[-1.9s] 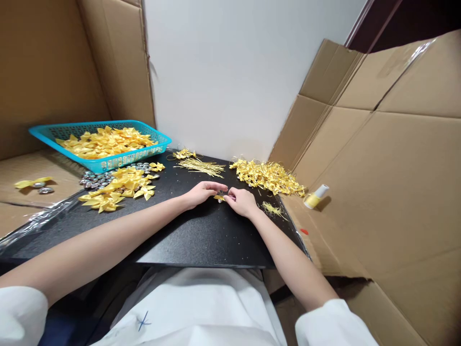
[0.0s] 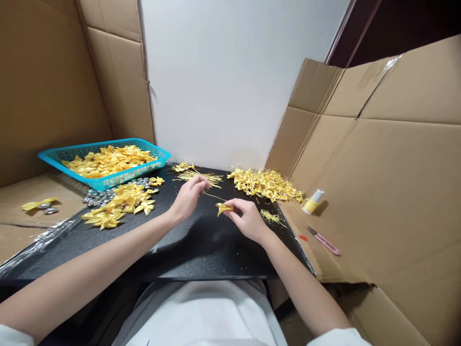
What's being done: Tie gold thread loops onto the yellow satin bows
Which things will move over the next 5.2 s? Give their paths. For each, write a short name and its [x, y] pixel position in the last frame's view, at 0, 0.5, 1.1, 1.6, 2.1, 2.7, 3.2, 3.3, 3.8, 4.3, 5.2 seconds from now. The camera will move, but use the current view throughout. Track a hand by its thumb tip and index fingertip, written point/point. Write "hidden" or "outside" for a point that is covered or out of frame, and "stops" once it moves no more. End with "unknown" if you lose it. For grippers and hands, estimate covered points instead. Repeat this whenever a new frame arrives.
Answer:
pink thread snips: [324, 241] [324, 241] [324, 241] [324, 241] [324, 241] [324, 241] [324, 241] [324, 241] [324, 241] [321, 239] [275, 243]
yellow satin bow with bell and loop: [224, 208] [218, 234] [214, 243] [215, 241] [218, 240] [214, 245] [215, 240] [216, 239] [219, 237] [223, 241] [232, 253]
left hand: [209, 189]/[213, 195] [214, 240]/[207, 257] [213, 247]/[204, 263] [210, 244]/[202, 258] [211, 244]/[208, 257] [209, 242]/[201, 258] [215, 241]/[204, 254] [214, 237]/[205, 254] [219, 233]/[210, 251] [228, 234]/[230, 241] [238, 241]/[232, 260]
right hand: [225, 213]/[222, 211] [225, 233]/[220, 228] [219, 241]/[220, 243] [224, 236]/[227, 244] [226, 238]/[230, 246] [221, 240]/[226, 251] [222, 235]/[229, 245] [222, 233]/[230, 244] [272, 226]/[275, 224] [319, 237]/[321, 241] [278, 248]/[270, 237]

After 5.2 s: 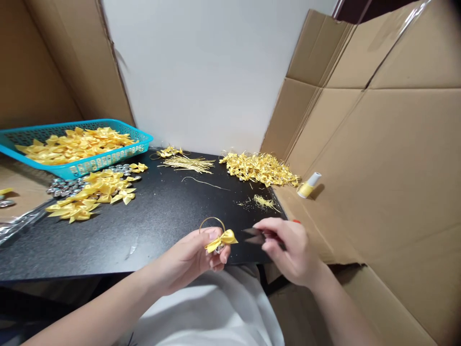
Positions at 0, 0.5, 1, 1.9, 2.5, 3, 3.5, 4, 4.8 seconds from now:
pink thread snips: [262, 236] [239, 243] [237, 242] [238, 236] [237, 233] [248, 227] [245, 231] [283, 203] [314, 221]
yellow satin bow with bell and loop: [221, 241] [220, 245] [220, 246] [223, 231] [223, 229] [226, 230] [226, 231] [225, 229] [219, 214]
left hand: [223, 232]/[217, 253] [224, 234]/[220, 256] [227, 233]/[219, 254] [221, 233]/[217, 248] [223, 231]/[216, 248] [223, 234]/[222, 247] [223, 238]/[223, 250] [223, 230]/[220, 244] [217, 218]/[211, 228]
right hand: [268, 239]/[260, 226] [243, 250]/[242, 240] [239, 247]/[241, 240] [240, 242]/[241, 231] [238, 239]/[239, 230] [245, 230]/[243, 227] [242, 232]/[239, 233] [282, 205]/[281, 206] [232, 215]/[228, 209]

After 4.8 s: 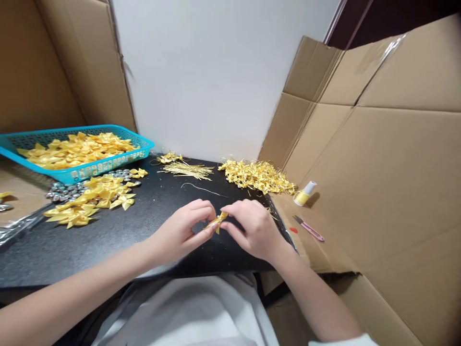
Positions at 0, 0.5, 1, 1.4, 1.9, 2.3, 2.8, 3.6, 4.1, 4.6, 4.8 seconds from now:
yellow satin bow with bell and loop: [218, 221] [209, 201] [210, 203] [234, 194] [252, 196] [254, 196] [210, 203] [249, 192] hidden hidden hidden
left hand: [217, 225]/[210, 234] [207, 206]/[197, 214] [207, 206]/[200, 203] [205, 202]/[205, 201] [206, 205]/[203, 207] [208, 208]/[204, 208] [215, 206]/[211, 205] [210, 204]/[210, 201] [209, 204]/[209, 203] [194, 200]/[194, 188] [194, 200]/[194, 188]
right hand: [231, 223]/[227, 216] [228, 191]/[224, 193] [216, 208]/[223, 220] [237, 182]/[241, 196] [251, 179]/[253, 193] [253, 179]/[253, 192] [224, 189]/[223, 199] [250, 178]/[251, 185] [287, 159]/[284, 162] [200, 199]/[201, 190] [200, 201]/[204, 190]

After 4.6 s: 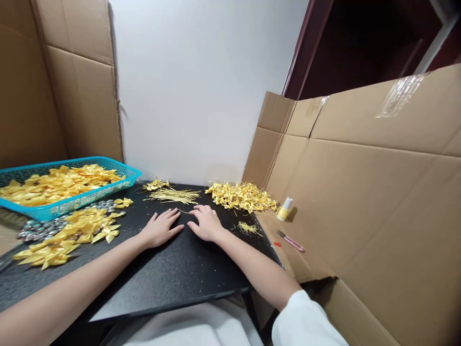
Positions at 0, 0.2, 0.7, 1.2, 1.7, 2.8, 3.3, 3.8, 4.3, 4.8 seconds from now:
pink thread snips: [291, 241] [291, 241] [291, 241] [291, 241] [291, 241] [291, 241] [291, 241] [289, 237] [268, 224] [265, 225]
gold thread strand: [185, 211] [185, 211] [185, 211] [185, 211] [183, 220] [193, 221] [221, 222] [257, 223] [263, 224] [266, 225]
left hand: [182, 226]/[182, 214] [183, 226]/[182, 213] [157, 209]/[158, 197] [170, 221]/[173, 215] [174, 219]/[169, 220] [192, 220]/[198, 215] [218, 215]/[214, 224] [239, 217]/[235, 224] [242, 223]/[240, 230] [245, 225]/[241, 231]
right hand: [189, 224]/[190, 214] [188, 226]/[192, 215] [190, 231]/[189, 220] [205, 216]/[200, 216] [198, 222]/[196, 221] [190, 216]/[189, 218] [236, 215]/[234, 215] [292, 238]/[292, 241] [263, 225]/[268, 230] [257, 225]/[263, 229]

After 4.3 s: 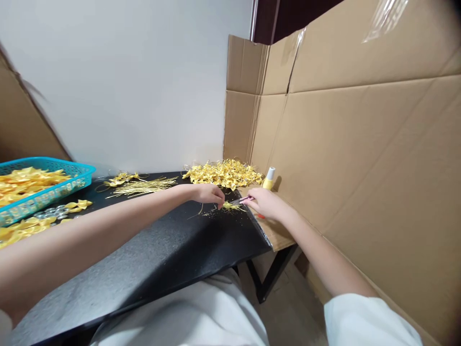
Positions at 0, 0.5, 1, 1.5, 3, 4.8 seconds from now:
pink thread snips: [244, 200] [242, 201] [266, 203] [243, 202] [241, 201] [277, 215]
right hand: [242, 201]/[249, 205] [236, 203]/[244, 205] [265, 201]/[269, 206] [240, 202]/[248, 206] [237, 203]/[243, 206] [166, 251]/[167, 222]

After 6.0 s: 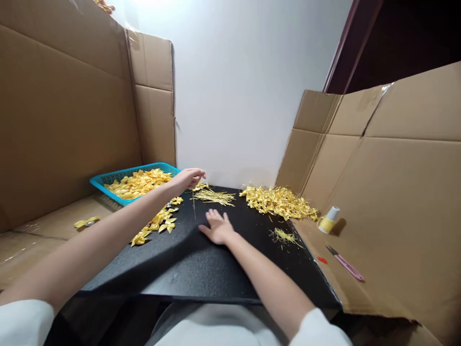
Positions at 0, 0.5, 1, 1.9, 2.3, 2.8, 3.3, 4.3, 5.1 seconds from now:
gold thread strand: [194, 200] hidden hidden [221, 231] [228, 233] [238, 237] [232, 230] [238, 234] [229, 231]
yellow satin bow: hidden hidden hidden [204, 259] [206, 262] [223, 221] [227, 219] [220, 221] [222, 224]
left hand: [205, 175]/[203, 179] [226, 196]/[225, 203] [234, 247]/[230, 253] [194, 259]/[193, 248] [212, 265]/[208, 261] [226, 220]/[220, 218] [226, 226]/[227, 214] [225, 222]/[220, 220] [225, 224]/[226, 222]
right hand: [199, 228]/[206, 215] [217, 209]/[199, 215] unknown

